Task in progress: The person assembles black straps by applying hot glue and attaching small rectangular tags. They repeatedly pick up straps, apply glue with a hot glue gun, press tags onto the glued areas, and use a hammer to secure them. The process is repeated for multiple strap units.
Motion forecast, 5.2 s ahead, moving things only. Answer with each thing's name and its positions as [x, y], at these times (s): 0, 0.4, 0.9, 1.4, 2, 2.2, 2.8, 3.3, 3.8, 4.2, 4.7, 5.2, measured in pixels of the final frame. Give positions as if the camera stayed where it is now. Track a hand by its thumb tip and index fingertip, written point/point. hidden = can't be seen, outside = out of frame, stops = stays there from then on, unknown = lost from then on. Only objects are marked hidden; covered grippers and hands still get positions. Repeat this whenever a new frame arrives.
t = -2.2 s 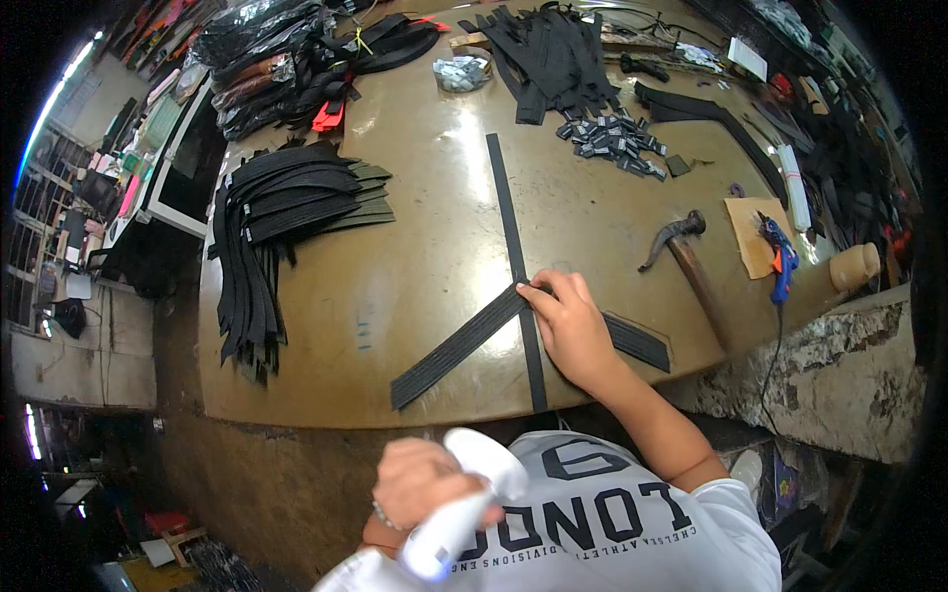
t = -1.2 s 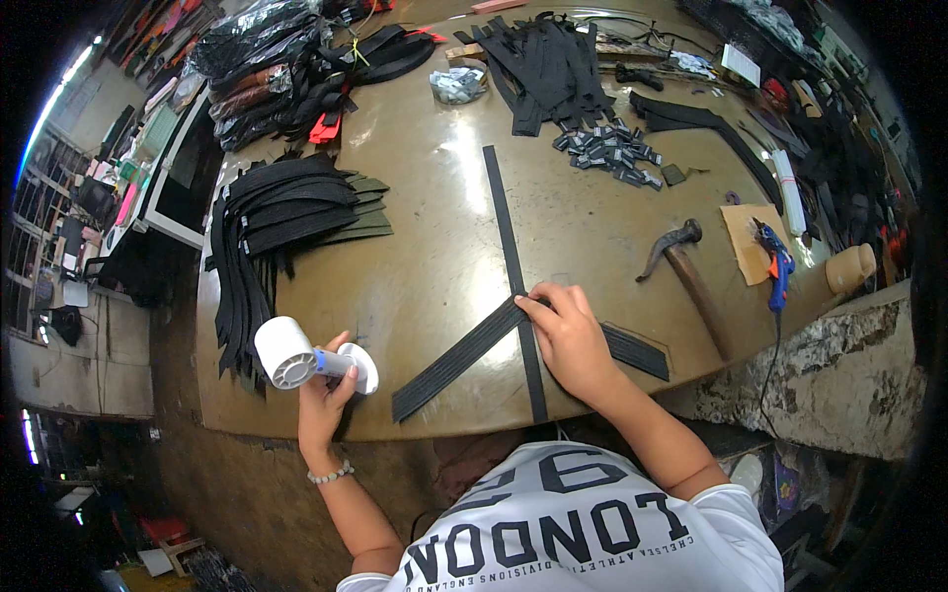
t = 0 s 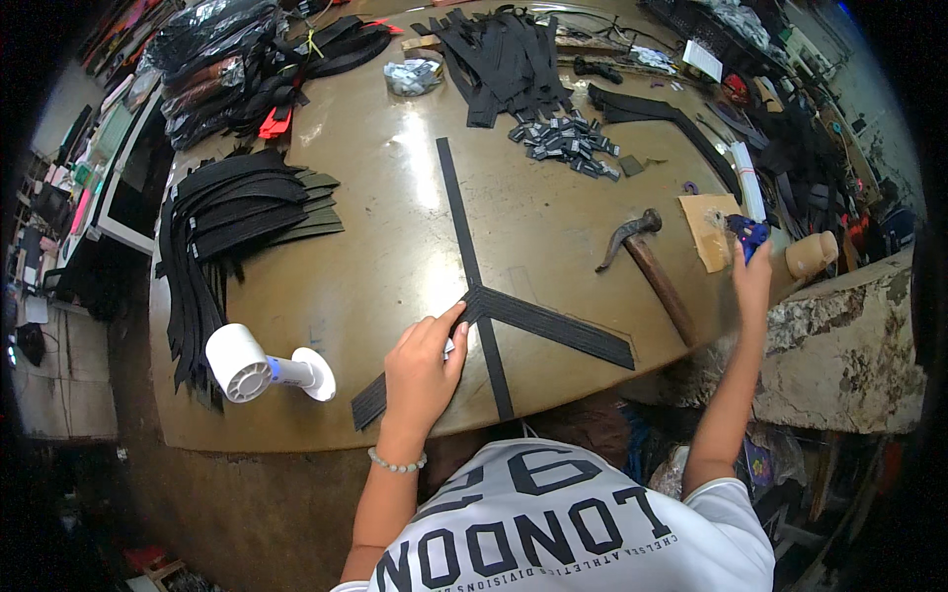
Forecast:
blue hot glue gun: [748, 234] [546, 269] [544, 299] [743, 233] [743, 247] stops
black Y-shaped strap assembly: [478, 300] [478, 300] [478, 300] [478, 300] [478, 300] [478, 300] [487, 331] [488, 333] [488, 333] [487, 327] stops
small black tag: hidden hidden hidden hidden [577, 137] [587, 154] [496, 328] stops
left hand: [464, 329]/[460, 308] [466, 329]/[462, 308] [467, 327]/[463, 306] [464, 328]/[460, 307] [466, 327]/[462, 308] [466, 332]/[464, 312] [480, 408]/[480, 389] [490, 384]/[486, 362] [488, 356]/[477, 348] [484, 343]/[469, 338] [492, 341]/[479, 314] [490, 341]/[484, 313]
right hand: [743, 236]/[763, 235] [547, 284]/[560, 243] [541, 315]/[556, 276] [743, 243]/[760, 248] [572, 137]/[580, 138] [588, 161]/[585, 155] [502, 334]/[499, 321] [501, 327]/[499, 308] [502, 335]/[502, 320] [500, 337]/[491, 311] [484, 291]/[490, 278] [538, 352]/[509, 334]

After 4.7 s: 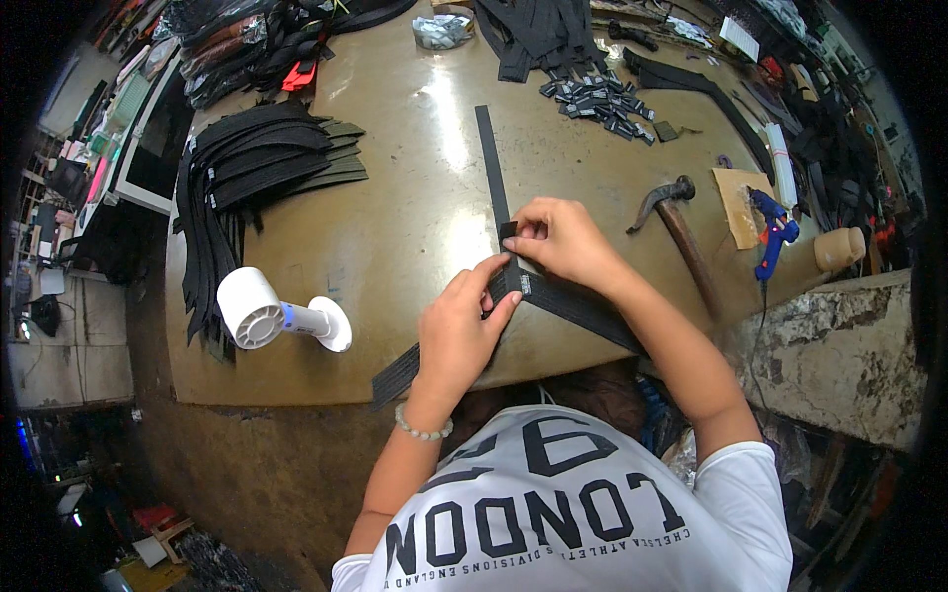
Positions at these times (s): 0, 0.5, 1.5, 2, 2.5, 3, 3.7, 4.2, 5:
blue hot glue gun: [775, 226] [775, 226] [775, 226] [775, 226] [775, 226] [775, 226] [775, 226] [775, 226] [589, 227]
wooden-handled claw hammer: [677, 232] [677, 232] [579, 269] [666, 204] stops
black Y-shaped strap assembly: [512, 274] [513, 280] [513, 285] [524, 242] [523, 297] [514, 270] [509, 275] [511, 275] [516, 267]
left hand: [515, 297]/[504, 268] [513, 297]/[509, 267] [474, 313]/[467, 299] [504, 303]/[500, 292] [504, 295]/[496, 277] [495, 278]/[481, 277] [492, 276]/[484, 269] [494, 284]/[505, 264] [491, 298]/[494, 282]
right hand: [510, 246]/[517, 233] [562, 313]/[534, 291] [565, 303]/[589, 304] [637, 230]/[644, 200] [531, 299]/[539, 304] [535, 291]/[510, 244] [524, 289]/[506, 269] [546, 404]/[526, 390] [591, 243]/[603, 208]

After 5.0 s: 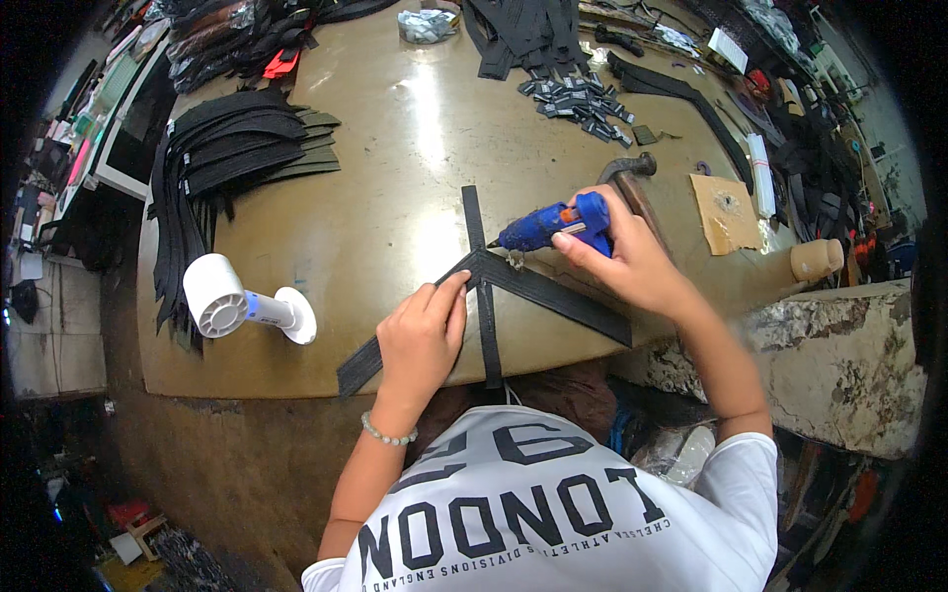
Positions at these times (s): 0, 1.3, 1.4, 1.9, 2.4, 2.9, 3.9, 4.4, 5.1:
blue hot glue gun: [560, 225] [747, 235] stops
bunch of black-and-white labels: hidden [455, 317] [449, 320] [440, 313] [467, 316] [475, 318] [417, 329] [469, 340] [457, 344]
single black-and-white label: hidden hidden hidden hidden hidden [505, 303] [480, 353] [521, 358] [507, 326]
left hand: [458, 295]/[462, 278] [408, 280]/[408, 233] [414, 287]/[405, 237] [409, 290]/[407, 247] [459, 289]/[456, 255] [475, 296]/[455, 258] [412, 300]/[398, 260] [511, 342]/[503, 322] [501, 333]/[494, 319]
right hand: [561, 242]/[576, 208] [527, 316]/[522, 314] [470, 342]/[467, 336] [477, 320]/[471, 322] [493, 323]/[499, 306] [506, 323]/[510, 314] [512, 350]/[504, 336] [533, 334]/[525, 298] [519, 331]/[511, 319]

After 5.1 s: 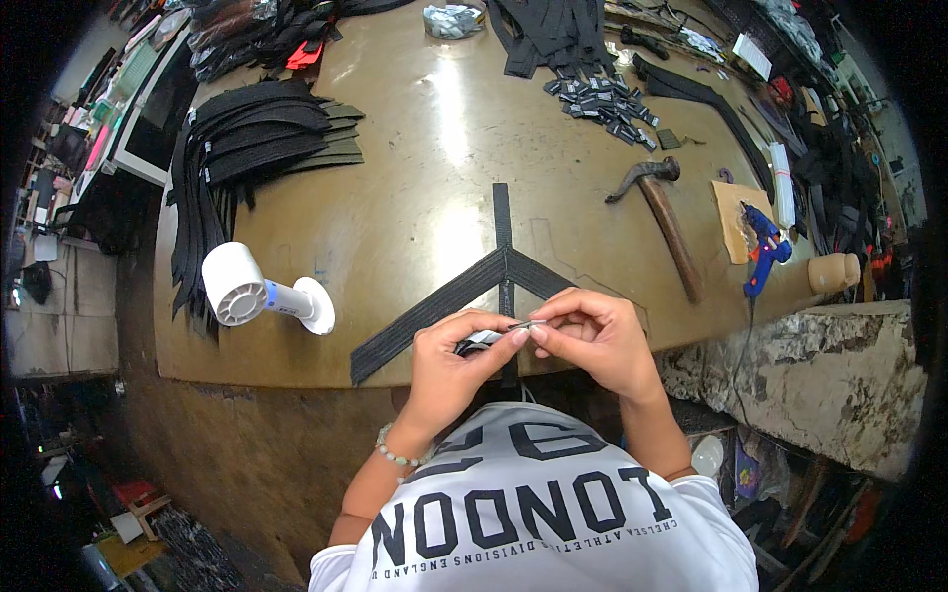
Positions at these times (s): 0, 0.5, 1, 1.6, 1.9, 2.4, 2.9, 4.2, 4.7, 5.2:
white handheld fan: [267, 293] [267, 293] [267, 293] [267, 293] [267, 293] [267, 293] [267, 293] [277, 288] [294, 291] [357, 92]
wooden-handled claw hammer: [661, 213] [661, 213] [661, 213] [661, 213] [661, 213] [661, 213] [625, 235] [635, 182] stops
bunch of black-and-white labels: [476, 342] [469, 296] [471, 277] [477, 277] [479, 278] [498, 285] [484, 280] hidden hidden [508, 307]
single black-and-white label: [526, 326] [505, 280] [499, 266] stops
left hand: [520, 333]/[514, 318] [494, 288]/[481, 283] [488, 273]/[472, 267] [489, 275]/[481, 265] [493, 271]/[484, 267] [511, 277]/[506, 246] [488, 270]/[473, 235] [515, 292]/[515, 248] [509, 294]/[511, 249] [516, 293]/[513, 257]
right hand: [538, 331]/[531, 319] [515, 278]/[519, 277] [506, 261]/[520, 261] [526, 298]/[520, 282] [528, 245]/[508, 234] [529, 150]/[523, 123] [604, 267]/[613, 270] [298, 315]/[284, 292] [314, 320]/[315, 295] [387, 121]/[357, 92]

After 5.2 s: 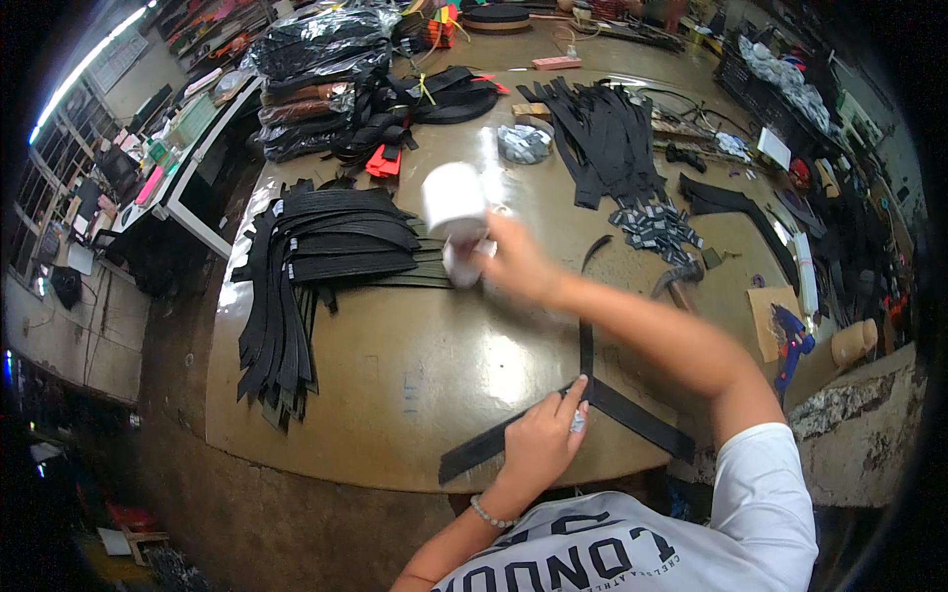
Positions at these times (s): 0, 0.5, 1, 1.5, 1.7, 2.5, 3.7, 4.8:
white handheld fan: [459, 225] [449, 109] stops
black Y-shaped strap assembly: [587, 388] [587, 388] [587, 388] [587, 388] [586, 380] [596, 400] [290, 327] [290, 327]
bunch of black-and-white labels: [578, 422] [584, 420] [570, 408] [570, 404] [561, 403] [564, 414] [384, 340] [520, 397]
left hand: [584, 410]/[583, 379] [588, 409]/[585, 380] [577, 401]/[580, 375] [573, 403]/[563, 379] [562, 404]/[555, 389] [585, 421]/[578, 379] [406, 329]/[394, 325] [550, 387]/[549, 390]
right hand: [476, 249]/[449, 217] [442, 120]/[452, 98] [470, 148]/[459, 134] [605, 491]/[585, 493] [613, 420]/[587, 409] [607, 377]/[596, 376] [607, 285]/[608, 300] [564, 396]/[553, 400]

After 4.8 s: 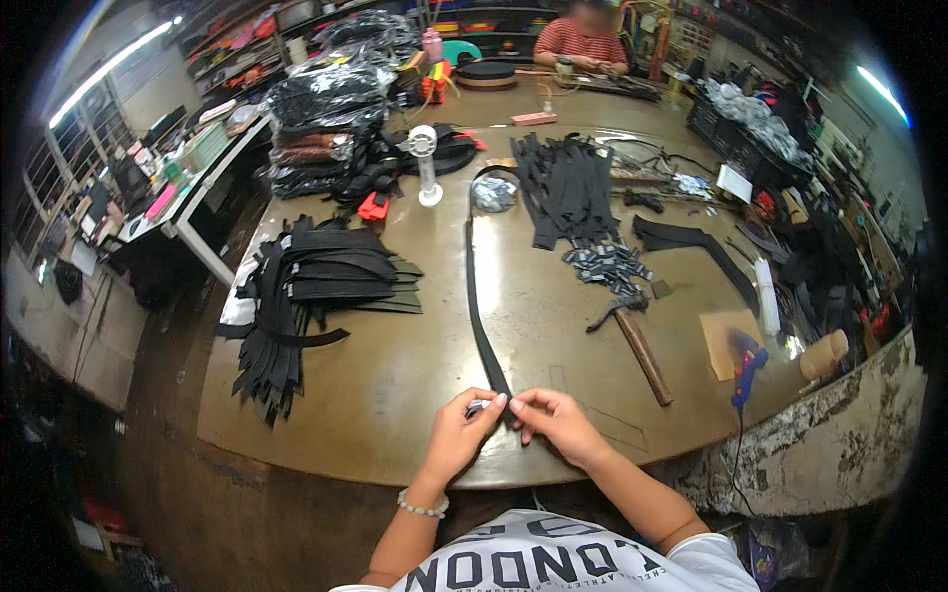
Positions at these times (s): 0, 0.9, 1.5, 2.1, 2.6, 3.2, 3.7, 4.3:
blue hot glue gun: [748, 361] [748, 361] [748, 361] [656, 353] [571, 374] [741, 333] [760, 358] [760, 358]
bunch of black-and-white labels: [476, 407] [510, 477] [499, 498] [502, 504] [502, 503] [490, 503] stops
long narrow black strap: [476, 303] [521, 338] [514, 348] [513, 335] stops
wide black V-shaped strap: [701, 237] [701, 237] [701, 237] [701, 237] [701, 237] [701, 237] [704, 238] [714, 182]
left hand: [501, 398]/[502, 403] [527, 468]/[523, 459] [523, 489]/[517, 481] [523, 491]/[517, 485] [525, 491]/[517, 484] [516, 494]/[512, 486] [512, 496]/[509, 486] [520, 494]/[513, 485]
right hand: [514, 406]/[506, 412] [510, 261]/[525, 249] [626, 328]/[626, 319] [657, 371]/[668, 347] [566, 389]/[584, 362] [736, 339]/[749, 334] [704, 220]/[718, 210] [712, 189]/[716, 182]

